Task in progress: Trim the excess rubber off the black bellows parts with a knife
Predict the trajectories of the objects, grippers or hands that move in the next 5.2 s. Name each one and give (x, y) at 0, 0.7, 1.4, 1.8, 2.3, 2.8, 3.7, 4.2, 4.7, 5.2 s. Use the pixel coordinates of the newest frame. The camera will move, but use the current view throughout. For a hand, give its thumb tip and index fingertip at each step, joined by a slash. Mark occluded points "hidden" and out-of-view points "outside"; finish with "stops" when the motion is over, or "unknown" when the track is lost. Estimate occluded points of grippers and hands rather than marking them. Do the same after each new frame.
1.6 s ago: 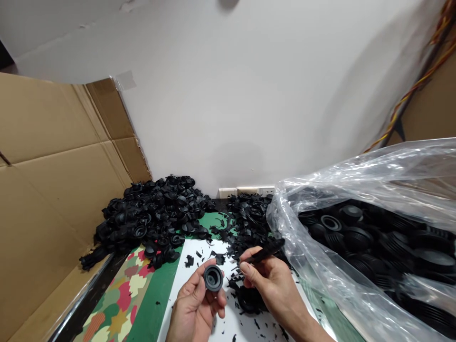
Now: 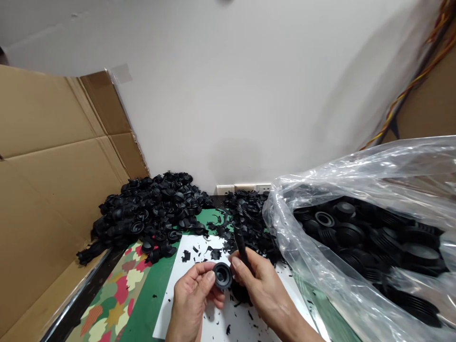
black rubber bellows part: (222, 276) (222, 281) (222, 283) (222, 283) (223, 281) (223, 289) (222, 283) (225, 284) (222, 281) (221, 285)
black-handled trimming knife: (242, 251) (232, 270) (240, 263) (241, 264) (241, 263) (240, 268) stops
left hand: (218, 268)/(219, 266) (223, 284)/(216, 278) (211, 280)/(217, 286) (213, 283)/(222, 281) (212, 282)/(226, 285) (212, 286)/(219, 302) (211, 280)/(217, 294) (214, 280)/(222, 299) (212, 274)/(216, 290) (211, 278)/(216, 291)
right hand: (232, 257)/(231, 268) (217, 278)/(217, 287) (222, 271)/(234, 287) (224, 269)/(233, 286) (225, 267)/(235, 286) (215, 277)/(230, 293) (225, 269)/(235, 286) (218, 273)/(232, 289) (225, 269)/(234, 288) (219, 274)/(227, 290)

